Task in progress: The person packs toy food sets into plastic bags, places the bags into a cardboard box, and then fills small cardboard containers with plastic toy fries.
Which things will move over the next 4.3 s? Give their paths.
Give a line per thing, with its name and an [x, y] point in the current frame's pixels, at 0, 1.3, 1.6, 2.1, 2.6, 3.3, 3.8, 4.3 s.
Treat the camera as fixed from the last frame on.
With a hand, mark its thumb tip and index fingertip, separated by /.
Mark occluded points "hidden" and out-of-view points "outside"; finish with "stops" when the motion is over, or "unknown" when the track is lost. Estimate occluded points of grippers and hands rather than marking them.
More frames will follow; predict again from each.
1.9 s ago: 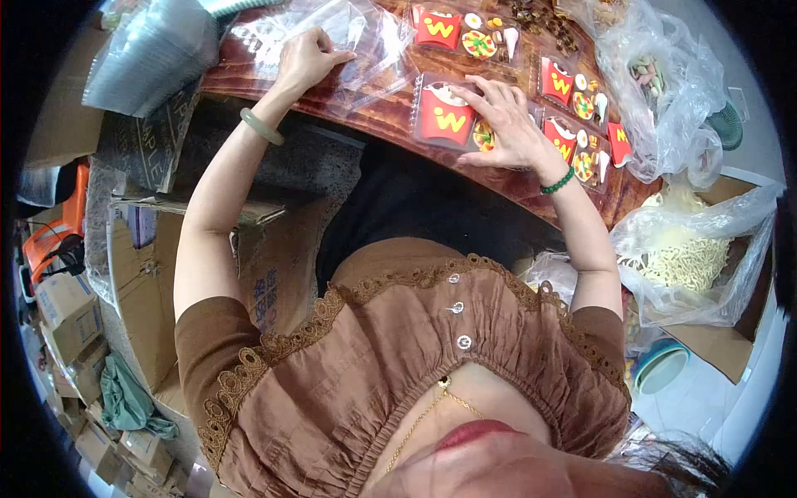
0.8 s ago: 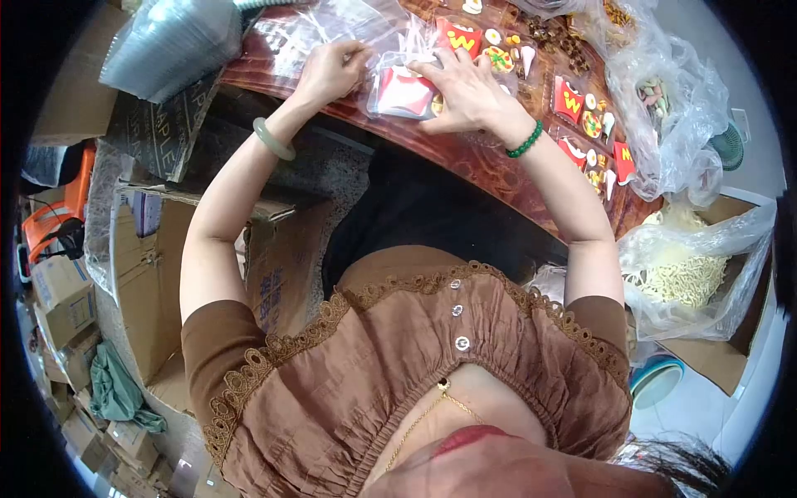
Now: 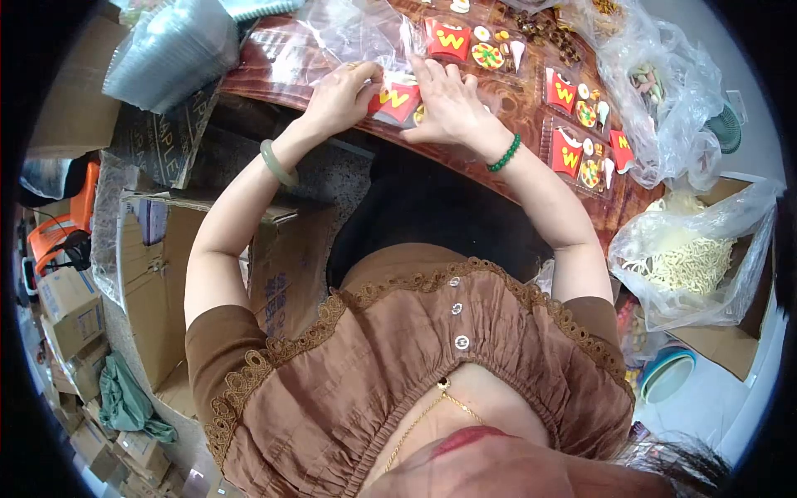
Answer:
toy food set in clear tray: [416, 106] [388, 81] [437, 156] [483, 209] [481, 236] [465, 192] [456, 187] [455, 186]
clear plastic bag: [364, 52] [374, 68] [439, 146] [489, 193] [484, 214] [467, 181] [459, 173] [455, 184]
left hand: [376, 84]/[374, 76] [439, 126]/[463, 117] [475, 101]/[495, 94] [539, 201]/[550, 208] [486, 169]/[503, 160] [459, 107]/[463, 106] [444, 110]/[448, 110] [429, 144]/[429, 140]
right hand: [410, 123]/[403, 59] [446, 111]/[458, 70] [491, 198]/[509, 169] [546, 236]/[551, 182] [564, 171]/[557, 177] [470, 107]/[469, 98] [529, 60]/[522, 59] [504, 154]/[504, 150]

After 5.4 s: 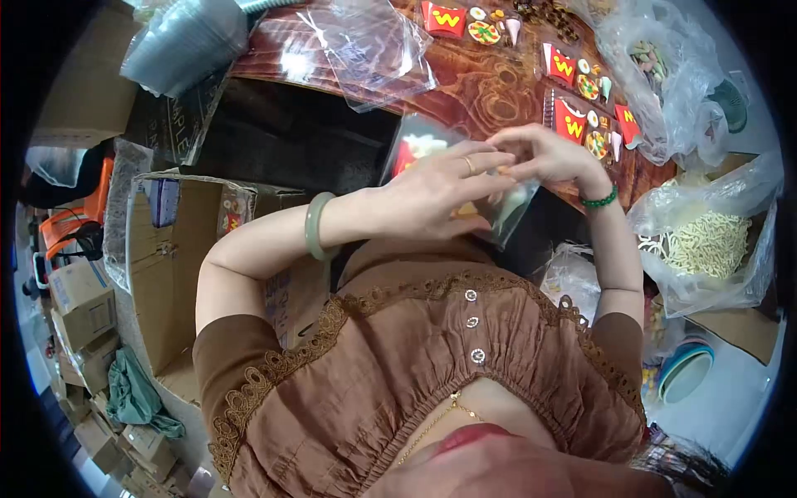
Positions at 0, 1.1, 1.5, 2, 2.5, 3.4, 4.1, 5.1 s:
toy food set in clear tray: [455, 178] [435, 174] stops
toy food set in clear tray: [471, 24] [471, 24] [471, 24] [471, 24] [471, 24] [469, 18] [466, 32] [456, 51]
clear plastic bag: [455, 178] [438, 174] stops
clear plastic bag: [367, 52] [367, 52] [367, 52] [367, 52] [367, 52] [369, 40] [354, 22] [362, 46]
clear plastic tray lid: hidden outside outside outside outside [465, 17] [466, 32] [454, 53]
left hand: [481, 224]/[514, 181] [298, 24]/outside [297, 22]/outside [294, 15]/outside outside [392, 52]/[372, 25] [364, 49]/[365, 42] [376, 43]/[366, 41]
right hand: [505, 178]/[485, 153] outside outside outside outside [480, 49]/outside [463, 60]/[470, 11] [475, 89]/[442, 27]

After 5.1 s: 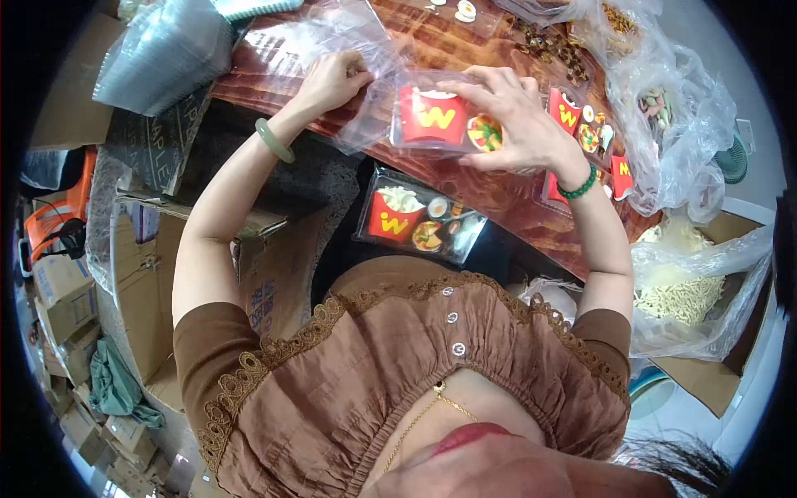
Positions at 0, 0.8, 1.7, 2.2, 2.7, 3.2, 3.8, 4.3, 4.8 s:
toy food set in clear tray: [458, 120] [433, 106] [433, 97] [418, 81] [406, 77] [392, 73] [414, 202] stops
clear plastic bag: [355, 75] [362, 55] [372, 58] [369, 52] [369, 58] [387, 70] [415, 188] [415, 191] [413, 183]
clear plastic tray lid: [456, 117] [433, 104] [434, 95] [418, 79] [406, 75] [392, 71] [414, 197] stops
left hand: [370, 76]/[359, 72] [373, 73]/[364, 63] [368, 94]/[375, 82] [396, 84]/[392, 65] [407, 91]/[404, 84] [466, 137]/[478, 130] [399, 130]/[413, 134] [401, 124]/[408, 118] [384, 131]/[388, 119]
right hand: [471, 158]/[446, 85] [447, 134]/[418, 77] [434, 125]/[437, 62] [412, 107]/[439, 55] [401, 114]/[423, 48] [462, 103]/[471, 69] [457, 122]/[464, 129] [405, 120]/[396, 110] [607, 83]/[596, 90]

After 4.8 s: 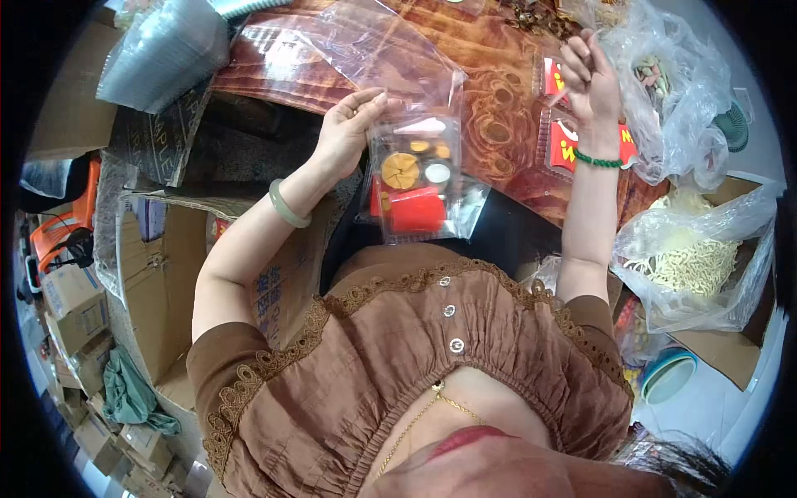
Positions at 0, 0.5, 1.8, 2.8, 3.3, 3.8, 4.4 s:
toy food set in clear tray: [416, 177] [415, 183] [422, 199] stops
toy food set in clear tray: [570, 149] [570, 149] [570, 149] [570, 149] [570, 149] [583, 154] [597, 160]
clear plastic bag: [416, 162] [415, 180] [425, 198] stops
clear plastic tray lid: [416, 177] [415, 183] [422, 196] stops
clear plastic tray lid: hidden hidden outside outside outside outside [615, 157]
left hand: [381, 102]/[384, 93] [348, 130]/[355, 126] [379, 143]/[390, 102] [278, 25]/outside [277, 25]/[262, 1] outside [584, 113]/[584, 111]
right hand: [594, 39]/[584, 46] [468, 143]/[467, 145] [307, 17]/[307, 1] outside outside outside [595, 191]/[616, 111]

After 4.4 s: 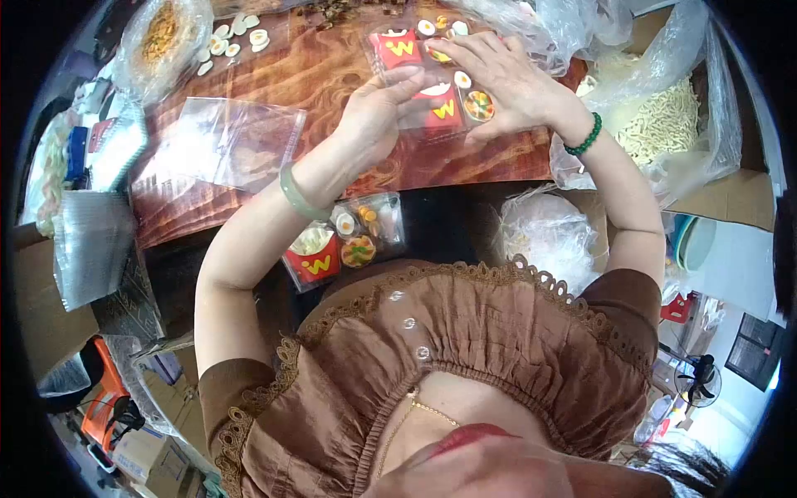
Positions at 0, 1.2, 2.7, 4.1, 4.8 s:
toy food set in clear tray: [458, 105] [355, 127] [302, 136] [268, 325] [307, 239]
clear plastic bag: [237, 143] [209, 151] [264, 139] [271, 274] [308, 221]
clear plastic tray lid: [451, 100] [338, 132] [288, 143] [242, 374] [297, 248]
left hand: [410, 72]/[415, 67] [256, 145]/[239, 134] [256, 148]/[254, 138] [157, 215]/[209, 181] [241, 177]/[249, 165]
right hand: [479, 135]/[437, 45] [363, 159]/[339, 100] [322, 163]/[283, 108] [265, 185]/[271, 175] [246, 169]/[237, 165]

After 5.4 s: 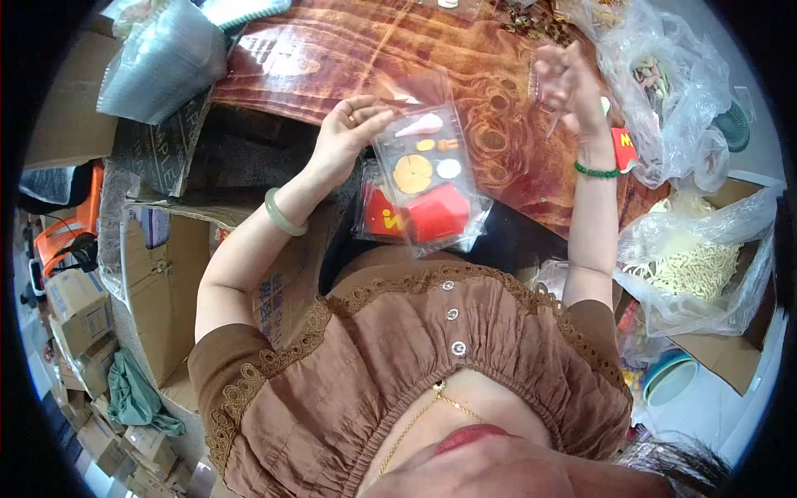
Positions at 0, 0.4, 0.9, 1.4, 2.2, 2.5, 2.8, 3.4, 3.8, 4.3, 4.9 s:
toy food set in clear tray: [426, 174] [428, 189] [432, 188] [454, 123] [461, 224] [454, 219] [430, 202] [430, 202] [430, 202] [430, 202] hidden
clear plastic bag: [423, 162] [428, 187] [432, 186] [456, 128] [463, 223] [456, 218] [432, 199] [432, 199] [432, 199] [432, 199] hidden
clear plastic tray lid: [426, 174] [428, 189] [432, 188] [454, 124] [460, 223] [453, 217] [429, 200] [429, 200] [429, 200] hidden hidden
tall stack of clear plastic trays: [162, 61] [162, 61] [162, 61] [162, 61] [162, 61] [162, 61] [162, 61] [146, 94] [144, 128] stops
left hand: [380, 112]/[379, 104] [384, 154]/[385, 151] [413, 181]/[421, 148] [443, 304]/[464, 253] [430, 236]/[402, 164] [406, 237]/[375, 154] [110, 95]/[109, 98] [110, 143]/[119, 135] [107, 175]/[115, 158] [117, 160]/[122, 149] [116, 162]/[120, 152]
right hand: [558, 58]/[543, 54] [472, 134]/[481, 133] [493, 135]/[488, 123] [533, 192]/[506, 153] [562, 278]/[574, 268] [539, 222]/[538, 212] [302, 43]/[295, 29] [187, 69]/[201, 57] [170, 49]/[174, 46] [142, 63]/[153, 44] [138, 55]/[147, 35]

